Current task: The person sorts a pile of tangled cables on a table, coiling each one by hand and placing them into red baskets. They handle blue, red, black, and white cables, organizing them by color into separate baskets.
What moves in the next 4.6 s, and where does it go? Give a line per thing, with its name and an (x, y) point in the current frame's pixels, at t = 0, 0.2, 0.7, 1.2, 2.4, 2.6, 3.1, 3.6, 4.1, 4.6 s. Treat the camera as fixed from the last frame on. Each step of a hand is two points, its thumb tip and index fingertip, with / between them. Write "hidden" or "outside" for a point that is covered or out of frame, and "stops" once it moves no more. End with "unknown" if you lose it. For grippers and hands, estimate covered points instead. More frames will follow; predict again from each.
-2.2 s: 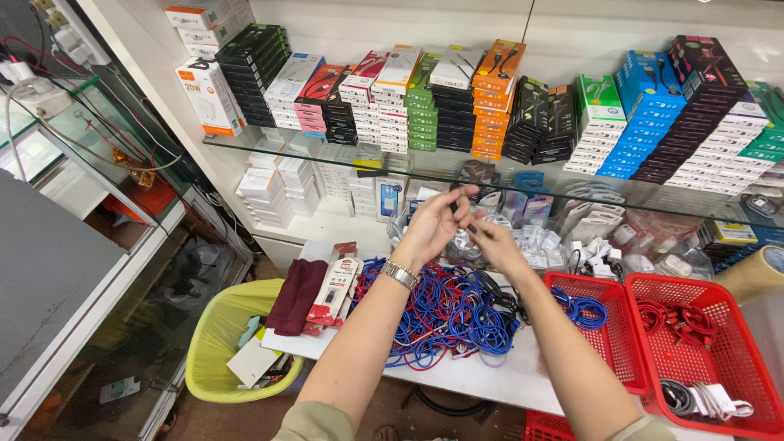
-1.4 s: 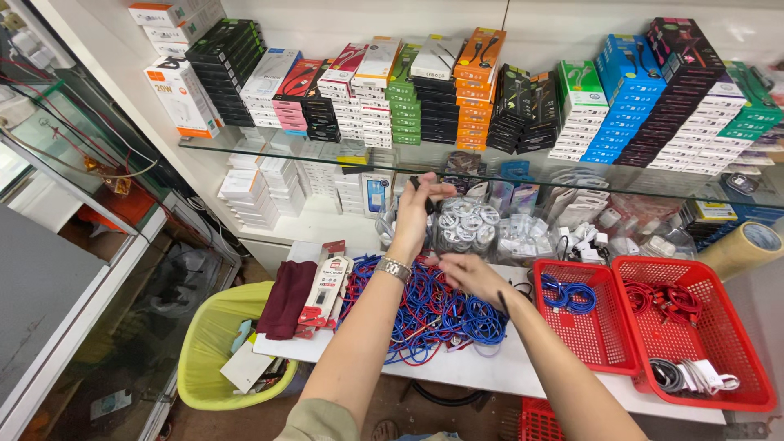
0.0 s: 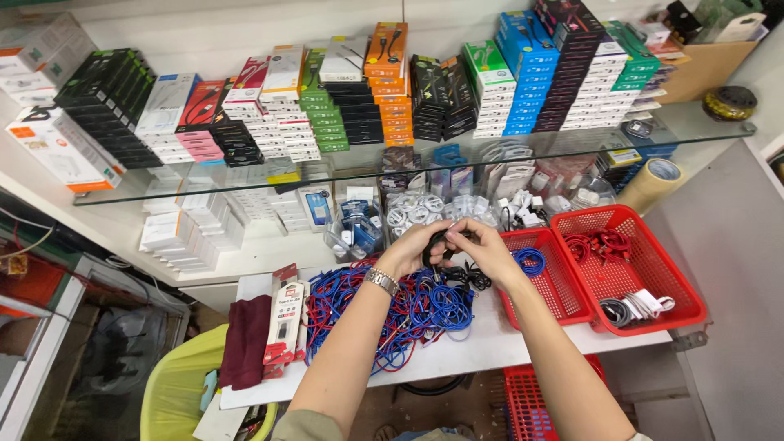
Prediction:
black cable: (441, 246) (468, 238) (475, 239) (474, 233) (608, 295) (610, 297) (608, 305) stops
blue cable: hidden hidden hidden hidden hidden hidden hidden hidden (382, 264) (375, 238)
left hand: (447, 220)/(451, 243) (462, 220)/(465, 233) (463, 242)/(464, 236) (469, 233)/(475, 222) (597, 281)/(591, 285) (592, 290)/(587, 280) (589, 296)/(590, 293) (524, 242)/(521, 240) (374, 240)/(376, 240) (358, 251)/(355, 247)
right hand: (451, 236)/(450, 237) (464, 228)/(460, 228) (488, 247)/(493, 239) (480, 239)/(487, 228) (615, 293)/(606, 276) (616, 299)/(618, 290) (612, 303)/(617, 294) (526, 243)/(525, 237) (387, 272)/(396, 274) (376, 209)/(376, 221)

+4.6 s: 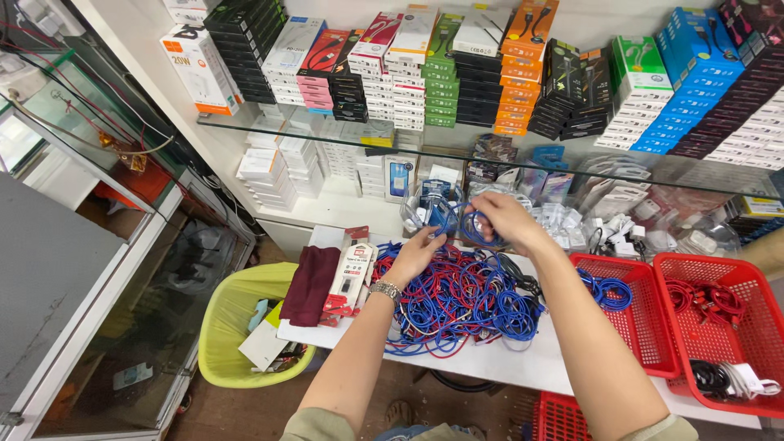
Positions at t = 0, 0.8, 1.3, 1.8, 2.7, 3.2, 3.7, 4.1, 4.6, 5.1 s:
blue cable: (466, 229) (468, 237) (497, 222) (511, 227) (490, 182) (522, 201) (513, 225) (537, 247) (519, 222) (506, 233)
left hand: (444, 237)/(439, 231) (455, 231)/(464, 234) (478, 223)/(484, 228) (484, 228)/(484, 244) (505, 180)/(509, 182) (503, 176)/(516, 194) (515, 237)/(508, 219) (534, 233)/(527, 244) (533, 214)/(524, 224) (518, 252)/(503, 255)
right hand: (477, 201)/(473, 213) (495, 237)/(497, 219) (515, 234)/(521, 220) (537, 234)/(534, 222) (499, 265)/(488, 268) (572, 216)/(559, 219) (553, 254)/(543, 257) (557, 246)/(551, 239) (547, 250)/(554, 234) (522, 228)/(514, 238)

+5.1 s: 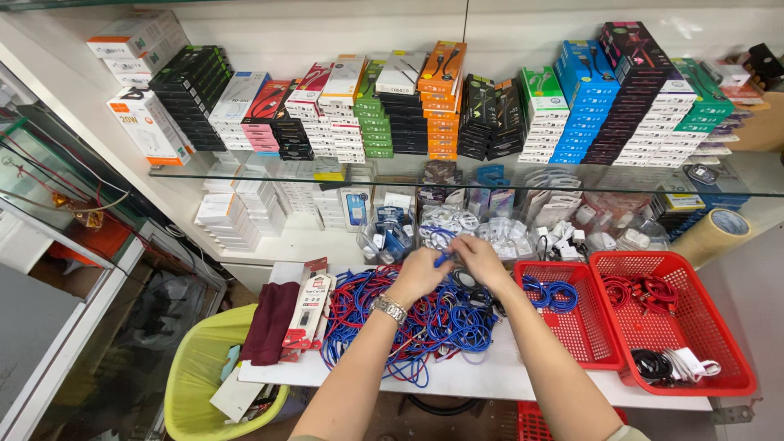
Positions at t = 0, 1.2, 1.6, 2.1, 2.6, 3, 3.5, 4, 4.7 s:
blue cable: (441, 249) (424, 243) (426, 246) (452, 236) (420, 230) (413, 227) (431, 255) (412, 235) (418, 219)
left hand: (452, 265)/(441, 270) (428, 238)/(420, 247) (429, 239)/(422, 246) (435, 235)/(424, 245) (419, 222)/(408, 228) (383, 216)/(374, 221) (419, 251)/(420, 270) (408, 213)/(425, 201) (411, 205)/(427, 196)
right hand: (455, 242)/(451, 252) (437, 254)/(440, 252) (434, 243)/(441, 244) (476, 252)/(474, 257) (481, 252)/(482, 247) (501, 266)/(494, 270) (458, 253)/(453, 262) (413, 312)/(399, 320) (448, 272)/(438, 274)

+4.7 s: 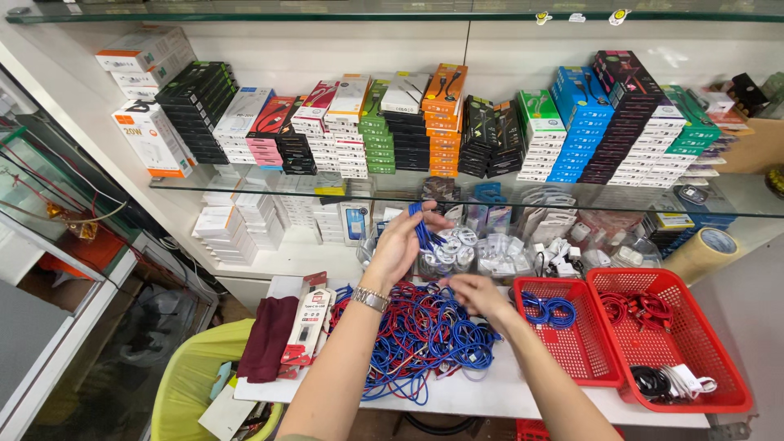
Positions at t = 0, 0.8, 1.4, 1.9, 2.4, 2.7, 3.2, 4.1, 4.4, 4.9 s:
blue cable: (423, 229) (434, 218) (444, 251) (446, 246) (477, 256) (505, 267) (567, 291) (565, 297) (562, 307) (557, 304)
left hand: (417, 215)/(433, 207) (441, 211)/(451, 214) (438, 235)/(443, 249) (437, 238)/(433, 241) (469, 246)/(469, 245) (498, 256)/(499, 254) (545, 273)/(544, 265) (554, 282)/(549, 274) (549, 310)/(554, 294) (547, 302)/(549, 298)
right hand: (451, 283)/(440, 285) (431, 289)/(420, 291) (461, 250)/(451, 240) (479, 259)/(476, 246) (496, 261)/(486, 255) (519, 264)/(507, 257) (566, 291)/(567, 272) (570, 306)/(569, 302) (558, 319)/(560, 317) (560, 309)/(556, 310)

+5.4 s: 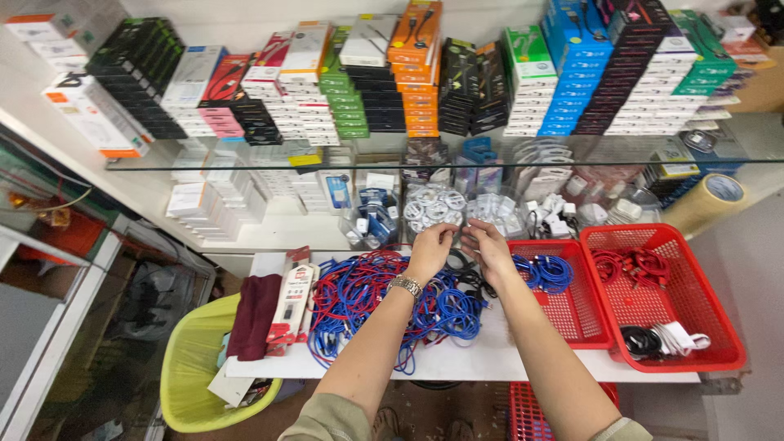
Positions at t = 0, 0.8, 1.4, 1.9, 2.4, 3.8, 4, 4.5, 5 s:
red cable: hidden (375, 265) (415, 238) (440, 193) (427, 199) (376, 205) (368, 197) (399, 209) (400, 240)
left hand: (449, 232)/(455, 229) (366, 268)/(376, 267) (391, 269)/(389, 256) (380, 250)/(381, 249) (419, 230)/(393, 195) (346, 210)/(360, 223) (326, 206)/(343, 214) (368, 201)/(390, 208) (398, 217)/(416, 230)
right hand: (475, 230)/(471, 223) (377, 261)/(381, 255) (426, 202)/(433, 208) (505, 113)/(507, 125) (425, 157)/(427, 164) (424, 154)/(422, 170) (453, 140)/(465, 139) (472, 195)/(490, 213) (429, 245)/(427, 236)

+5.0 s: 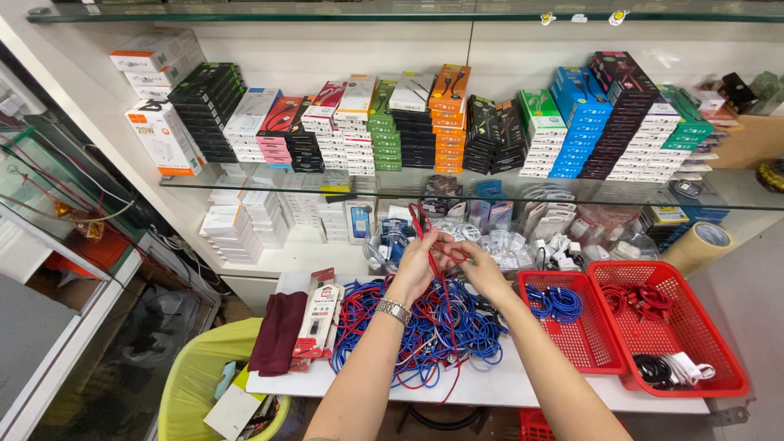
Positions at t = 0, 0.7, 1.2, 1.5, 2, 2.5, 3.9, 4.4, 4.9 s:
red cable: (429, 251) (396, 251) (456, 219) (437, 225) (470, 227) (459, 235) (475, 244) (455, 236) (469, 235)
left hand: (430, 228)/(445, 240) (395, 230)/(394, 242) (429, 229)/(423, 250) (431, 205)/(441, 211) (450, 229)/(458, 246) (460, 229)/(461, 242) (472, 228)/(477, 252) (465, 234)/(460, 246) (474, 218)/(484, 224)
right hand: (454, 257)/(451, 250) (502, 288)/(505, 300) (492, 219)/(486, 225) (447, 258)/(438, 267) (511, 191)/(504, 203) (489, 238)/(479, 249) (536, 216)/(525, 221) (481, 257)/(473, 258) (457, 279)/(453, 287)

